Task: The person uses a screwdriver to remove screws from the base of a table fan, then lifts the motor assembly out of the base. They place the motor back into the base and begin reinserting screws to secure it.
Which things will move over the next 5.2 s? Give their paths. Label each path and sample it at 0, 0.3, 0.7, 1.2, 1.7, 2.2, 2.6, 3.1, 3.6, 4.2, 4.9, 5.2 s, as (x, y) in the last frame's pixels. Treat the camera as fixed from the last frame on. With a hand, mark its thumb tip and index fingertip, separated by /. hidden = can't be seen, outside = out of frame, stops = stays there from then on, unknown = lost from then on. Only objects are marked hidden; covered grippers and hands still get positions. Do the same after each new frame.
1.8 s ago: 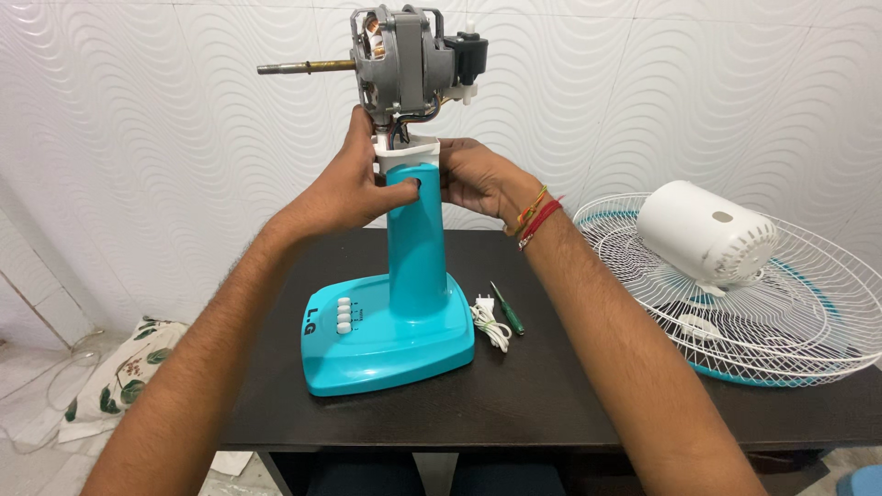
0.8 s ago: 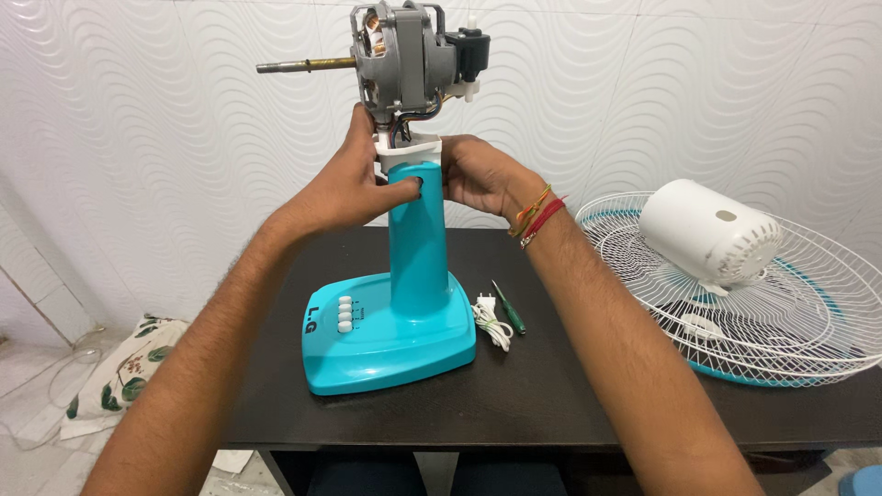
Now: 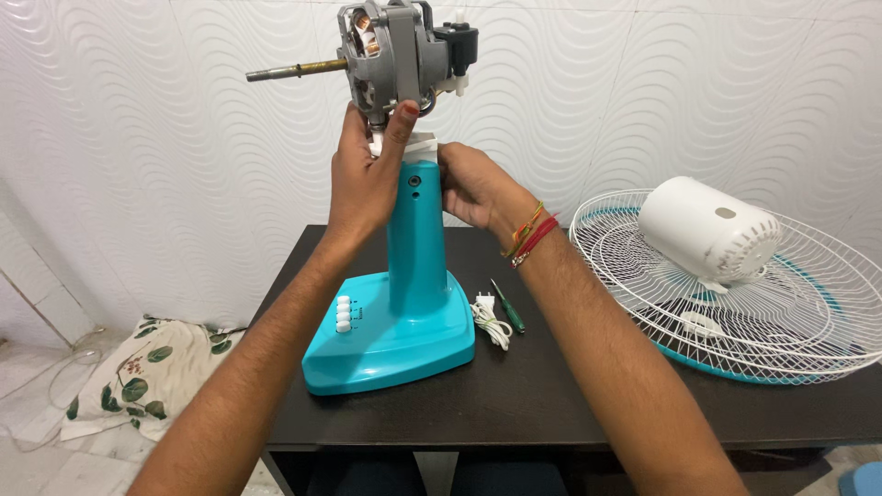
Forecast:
left hand: (410, 112)/(400, 110) (439, 129)/(401, 111) (417, 114)/(400, 112) (412, 83)/(398, 105) (400, 77)/(413, 124) (376, 81)/(407, 131) (360, 75)/(417, 113) (342, 67)/(430, 121) (359, 55)/(436, 130) (372, 70)/(443, 119) (363, 69)/(442, 102) (427, 102)/(444, 120)
right hand: (432, 155)/(418, 161) (432, 161)/(420, 169) (436, 166)/(419, 169) (436, 157)/(414, 166) (445, 163)/(430, 168) (438, 173)/(432, 170) (436, 172)/(438, 180) (427, 181)/(430, 187) (434, 183)/(438, 190) stops

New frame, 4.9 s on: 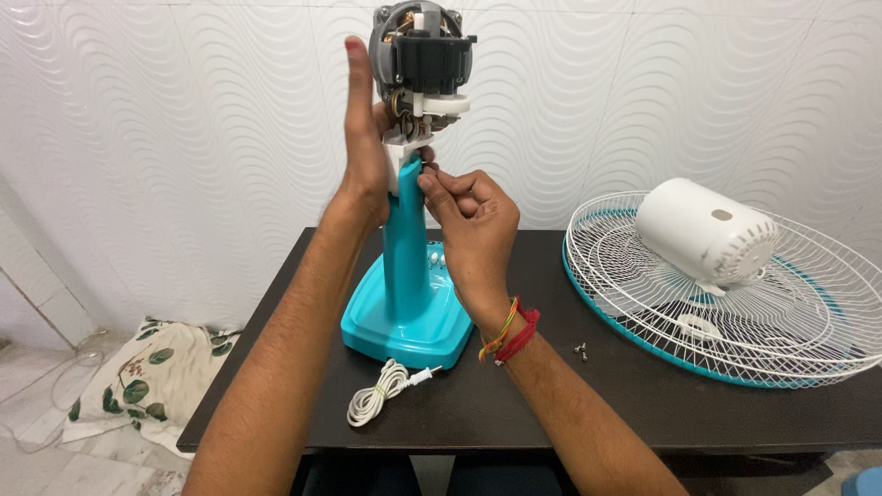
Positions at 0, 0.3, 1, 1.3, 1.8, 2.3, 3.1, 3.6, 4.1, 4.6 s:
long brass screw: (425, 168) (424, 167) (415, 178) (408, 182) (410, 195) (412, 201) (409, 202) (399, 208) (406, 196) (403, 189)
left hand: (351, 68)/(433, 101) (416, 100)/(436, 119) (426, 146)/(435, 134) (418, 153)/(442, 122) (412, 155)/(449, 115) (411, 155)/(449, 113) (426, 151)/(432, 139) (429, 138)/(430, 132) (432, 137)/(433, 134) (439, 138)/(436, 134)
right hand: (426, 180)/(432, 190) (427, 179)/(433, 189) (424, 188)/(430, 192) (409, 196)/(415, 200) (420, 203)/(427, 200) (412, 209)/(417, 204) (411, 212)/(416, 203) (399, 216)/(404, 211) (410, 209)/(414, 197) (409, 205)/(413, 190)

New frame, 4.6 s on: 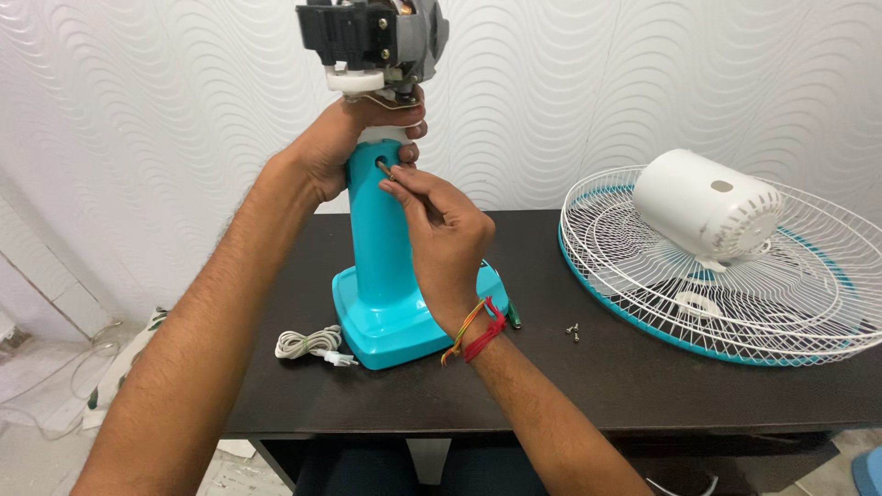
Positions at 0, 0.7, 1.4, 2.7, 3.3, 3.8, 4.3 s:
green screwdriver: (511, 313) (511, 313) hidden (513, 315) (525, 311) (488, 190) (421, 198)
right hand: (391, 186)/(394, 170) (380, 173)/(380, 165) (380, 171)/(384, 170) (491, 331)/(520, 314) (530, 318)/(539, 310) (514, 199)/(531, 176) (443, 224)/(456, 192)

